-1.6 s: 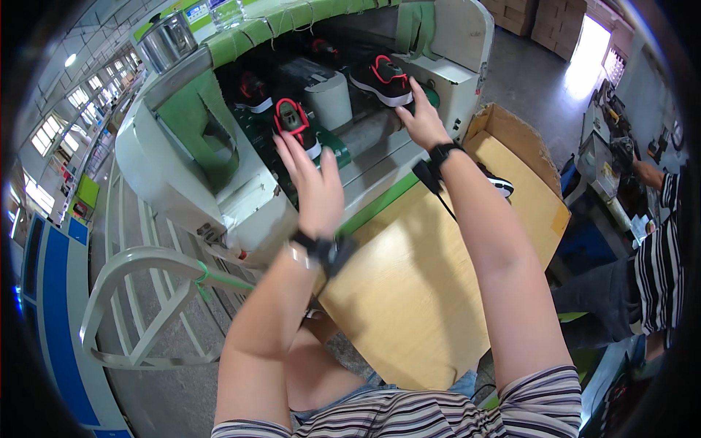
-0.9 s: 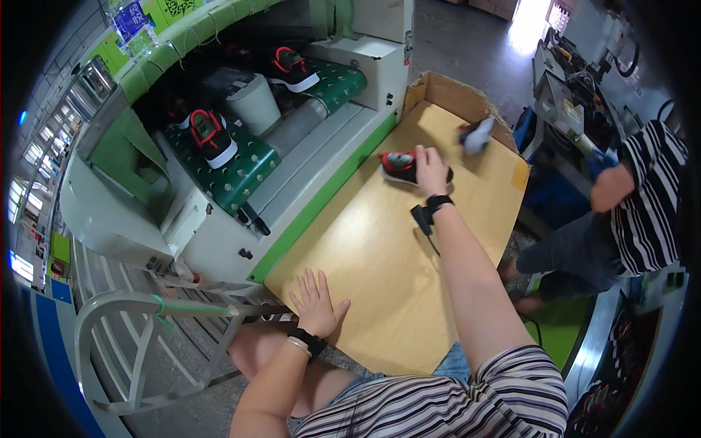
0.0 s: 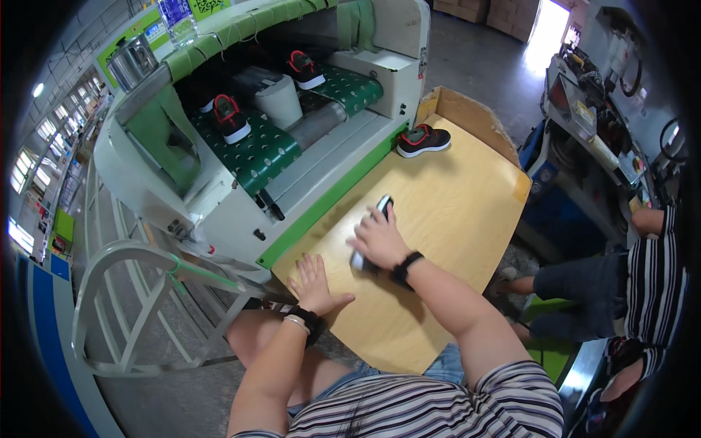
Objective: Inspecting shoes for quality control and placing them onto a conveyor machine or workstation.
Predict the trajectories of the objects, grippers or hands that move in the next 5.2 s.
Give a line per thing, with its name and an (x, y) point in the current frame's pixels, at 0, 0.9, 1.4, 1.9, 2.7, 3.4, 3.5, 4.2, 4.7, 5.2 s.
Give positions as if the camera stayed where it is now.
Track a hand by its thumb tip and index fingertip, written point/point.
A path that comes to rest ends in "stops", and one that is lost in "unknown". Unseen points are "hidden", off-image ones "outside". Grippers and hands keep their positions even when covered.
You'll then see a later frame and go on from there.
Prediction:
black and red sneaker: (372, 233) (409, 284) (415, 296) (422, 304) (399, 269) (397, 261) (394, 253) (311, 65) (304, 62) (304, 62)
black and red sneaker: (423, 140) (394, 173) (325, 257) (323, 253) (264, 145) (234, 123) stops
left hand: (353, 302)/(316, 256) (358, 311)/(329, 258) (365, 265)/(321, 242) (353, 269)/(321, 247) (285, 154)/(235, 130) (338, 286)/(312, 245) (344, 299)/(316, 254) unknown
right hand: (351, 244)/(362, 236) (396, 159)/(397, 147) (417, 261)/(417, 249) (429, 317)/(436, 279) (389, 296)/(414, 264) (393, 285)/(422, 247) (397, 270)/(423, 232) (327, 76)/(326, 53) (273, 222)/(270, 210) (485, 215)/(498, 203)

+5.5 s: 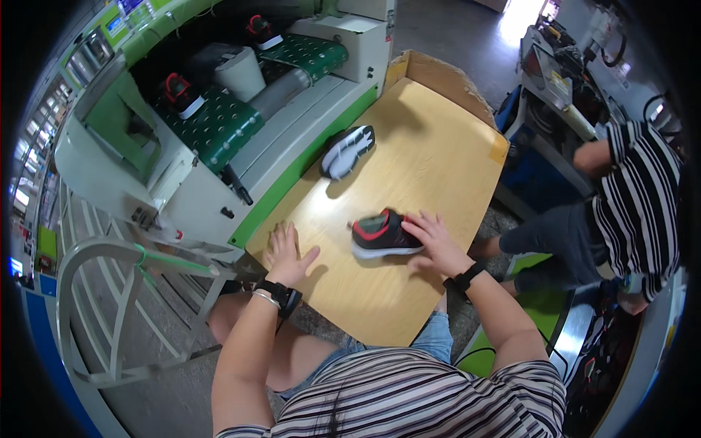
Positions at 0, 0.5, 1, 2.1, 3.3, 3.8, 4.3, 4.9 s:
black and red sneaker: (386, 234) (377, 250) (381, 248) (400, 251) (305, 26) (302, 38) stops
black and red sneaker: (347, 152) (347, 152) (347, 152) (336, 243) (212, 85) (219, 97) stops
black and red sneaker: hidden hidden hidden hidden (381, 155) (386, 153) (343, 224) (332, 237)
left hand: (321, 254)/(289, 224) (282, 206)/(281, 182) (265, 184)/(259, 172) (346, 255)/(333, 227) (224, 87)/(176, 96) (328, 267)/(300, 236) (313, 262)/(290, 230) (312, 254)/(287, 226)
right hand: (416, 260)/(408, 223) (368, 260)/(366, 251) (367, 264)/(366, 254) (402, 283)/(424, 247) (306, 53)/(315, 21) (369, 190)/(373, 173) (339, 251)/(354, 219) (335, 262)/(345, 237)

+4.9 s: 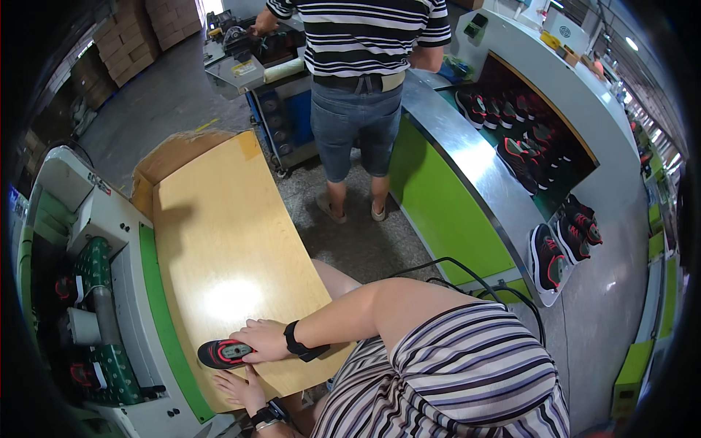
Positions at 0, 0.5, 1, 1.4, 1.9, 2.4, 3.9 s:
black and red sneaker: (227, 353) (229, 353) (231, 354) (232, 354) (209, 357) hidden hidden
black and red sneaker: hidden hidden (184, 281) (184, 281) (184, 281) (178, 284) (52, 285)
right hand: (250, 361)/(236, 340) (249, 360)/(237, 340) (248, 360)/(236, 340) (248, 361)/(236, 340) (248, 359)/(235, 340) (193, 294)/(178, 262) (297, 358)/(262, 342)

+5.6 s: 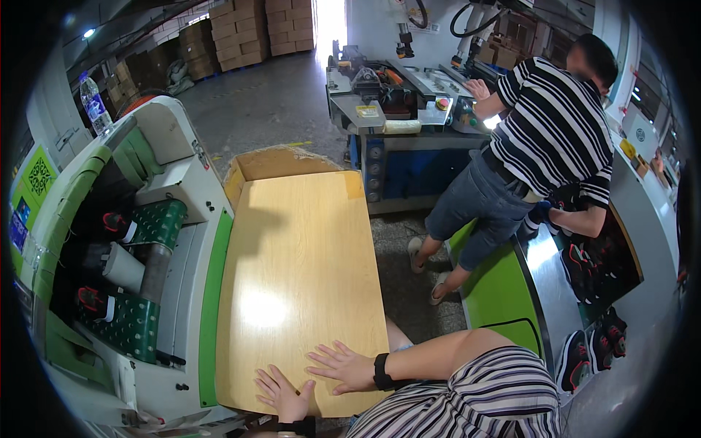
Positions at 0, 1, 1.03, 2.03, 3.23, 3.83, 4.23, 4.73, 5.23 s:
black and red sneaker: hidden hidden hidden hidden (233, 311) (233, 311) (257, 344) (263, 352) (280, 366)

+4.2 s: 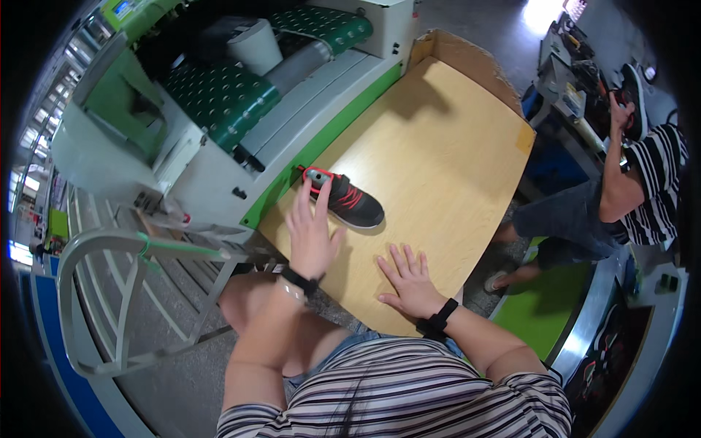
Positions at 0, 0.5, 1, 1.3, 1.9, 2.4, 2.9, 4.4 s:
black and red sneaker: (343, 198) (341, 210) (346, 233) stops
left hand: (341, 230)/(324, 182) (346, 238)/(322, 217) (351, 250)/(324, 217) (352, 250)/(332, 218) (347, 248)/(329, 216) (348, 248)/(330, 217) (350, 250)/(331, 219) (355, 250)/(335, 220)

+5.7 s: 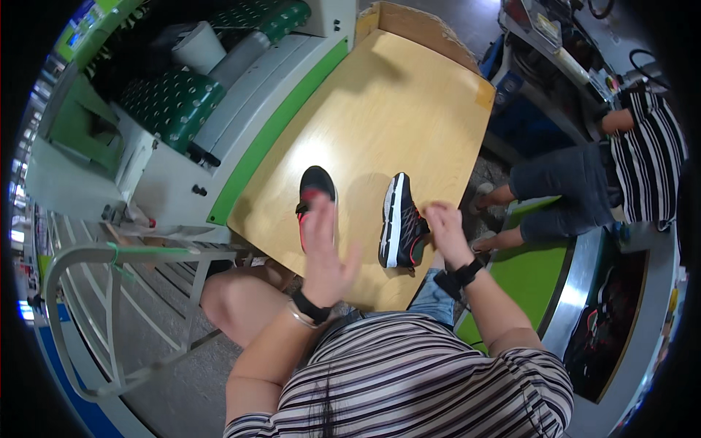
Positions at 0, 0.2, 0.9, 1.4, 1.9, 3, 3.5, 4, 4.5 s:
black and red sneaker: (318, 204) (318, 204) (157, 80) (129, 96) stops
black and red sneaker: (402, 221) (365, 216) (308, 212) (323, 186) (243, 4) (229, 13) (229, 13) hidden hidden
black sneaker with black laces: hidden hidden hidden (451, 73) (451, 73) (353, 194) (335, 223) stops
left hand: (359, 243)/(329, 201) (401, 256)/(365, 204) (192, 82)/(138, 85) (279, 195)/(238, 179) unknown
right hand: (420, 218)/(426, 205) (416, 214)/(398, 210) (306, 260)/(318, 201) (349, 184)/(351, 160) (265, 14)/outside (381, 228)/(387, 180) (353, 202)/(348, 190) (388, 229)/(381, 215) (383, 215)/(375, 205)

